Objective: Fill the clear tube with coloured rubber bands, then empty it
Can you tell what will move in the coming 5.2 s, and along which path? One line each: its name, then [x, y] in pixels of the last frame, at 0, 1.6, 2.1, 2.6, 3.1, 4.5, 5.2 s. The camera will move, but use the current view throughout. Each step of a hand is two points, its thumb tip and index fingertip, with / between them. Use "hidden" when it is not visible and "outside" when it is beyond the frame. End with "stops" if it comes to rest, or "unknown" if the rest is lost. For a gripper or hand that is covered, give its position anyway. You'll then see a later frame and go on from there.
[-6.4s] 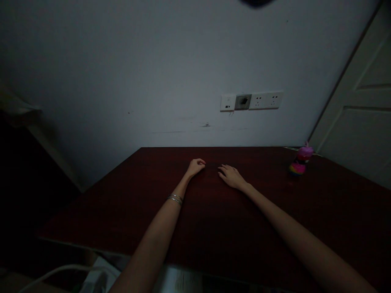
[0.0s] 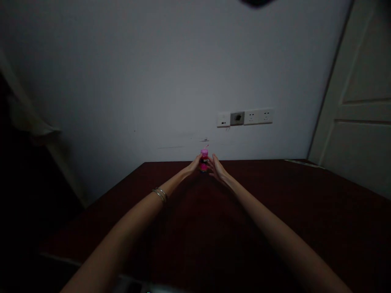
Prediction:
clear tube of coloured rubber bands: [204, 164] [178, 181] stops
pink bunny-ear cap: [205, 152] [174, 168] [174, 169] hidden hidden hidden hidden
left hand: [206, 153]/[211, 161] [182, 182]/[181, 175] [182, 182]/[182, 177] [181, 183]/[183, 175] [182, 184]/[183, 180] [181, 184]/[183, 177] [182, 183]/[183, 176]
right hand: [214, 155]/[207, 155] [170, 171]/[177, 166] [172, 171]/[175, 166] [168, 176]/[169, 175] [172, 171]/[175, 168] [170, 174]/[170, 166] [174, 172]/[172, 171]

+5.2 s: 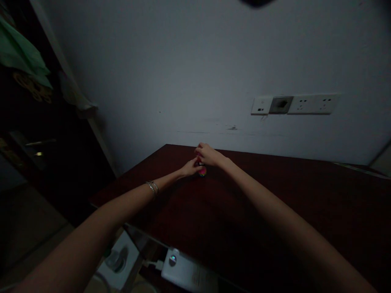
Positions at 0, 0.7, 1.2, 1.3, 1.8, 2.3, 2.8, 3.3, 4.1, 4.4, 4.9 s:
clear tube of coloured rubber bands: [202, 167] [202, 166] [202, 166] [202, 164] [210, 151] [216, 158] [210, 155] [215, 153] [216, 148] stops
pink bunny-ear cap: hidden [219, 160] [224, 170] stops
bunch of red rubber bands: hidden [201, 158] [201, 158] [203, 157] [208, 143] [209, 168] [207, 164] [209, 158] [209, 151] [209, 153] [208, 155]
left hand: [204, 168]/[205, 162] [205, 169]/[205, 161] [206, 168]/[205, 161] [207, 166]/[206, 160] [210, 149]/[211, 149] [192, 155]/[194, 153] [200, 158]/[202, 156] [201, 161]/[202, 162] [204, 165]/[208, 154] [207, 163]/[210, 158] [205, 160]/[206, 161]
right hand: [198, 157]/[196, 155] [219, 160]/[215, 154] [223, 172]/[220, 165] [222, 167]/[219, 161] [211, 157]/[213, 151] [214, 157]/[215, 149] [210, 152]/[210, 146] [221, 147]/[221, 142] [220, 144]/[223, 137] stops

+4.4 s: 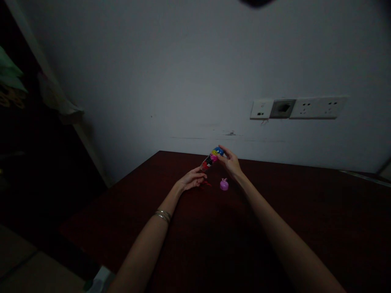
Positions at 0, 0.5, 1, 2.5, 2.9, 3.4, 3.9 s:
clear tube of coloured rubber bands: [212, 159] [213, 158] [212, 157] [217, 155] [219, 153] [215, 156] [216, 155]
bunch of red rubber bands: [205, 166] [205, 167] [204, 168] [205, 183] stops
left hand: [204, 175]/[207, 167] [201, 171]/[203, 171] [202, 168]/[205, 168] [198, 171]/[203, 167] [209, 174]/[212, 160] [210, 175]/[212, 162] [209, 168]/[208, 167]
right hand: [217, 155]/[218, 145] [217, 154]/[219, 145] [216, 153]/[217, 144] [222, 150]/[224, 143] [223, 149]/[226, 141] [219, 152]/[220, 143] [220, 152]/[222, 143]

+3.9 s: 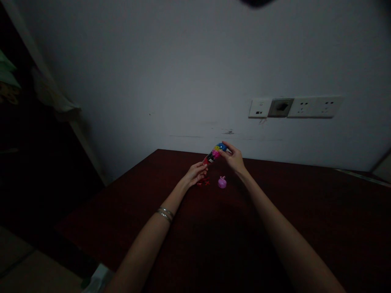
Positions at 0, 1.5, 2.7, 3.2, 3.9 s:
clear tube of coloured rubber bands: [214, 154] [213, 155] [210, 149] [206, 162] [208, 154]
left hand: [207, 166]/[207, 165] [206, 169]/[207, 165] [193, 161]/[199, 161] [195, 164]/[203, 161] [194, 162]/[202, 160]
right hand: [219, 151]/[221, 142] [217, 150]/[219, 142] [213, 147]/[215, 136] [206, 157]/[204, 146] [209, 151]/[211, 141]

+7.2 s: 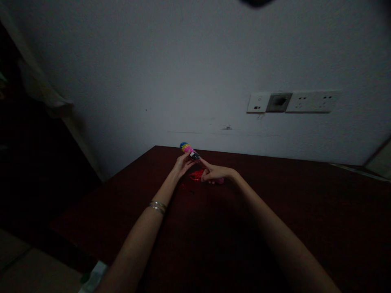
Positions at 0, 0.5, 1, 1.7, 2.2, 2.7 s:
clear tube of coloured rubber bands: [189, 151] [192, 153] [194, 151] [191, 156] [198, 156] [191, 153]
left hand: [190, 153]/[192, 153] [191, 152]/[194, 153] [193, 151]/[198, 153] [187, 152]/[194, 154] [195, 154]/[201, 157] [188, 151]/[193, 152]
right hand: [202, 181]/[199, 158] [201, 183]/[196, 160] [195, 176]/[199, 155] [193, 187]/[194, 164] [198, 181]/[196, 161] [196, 186]/[194, 164]

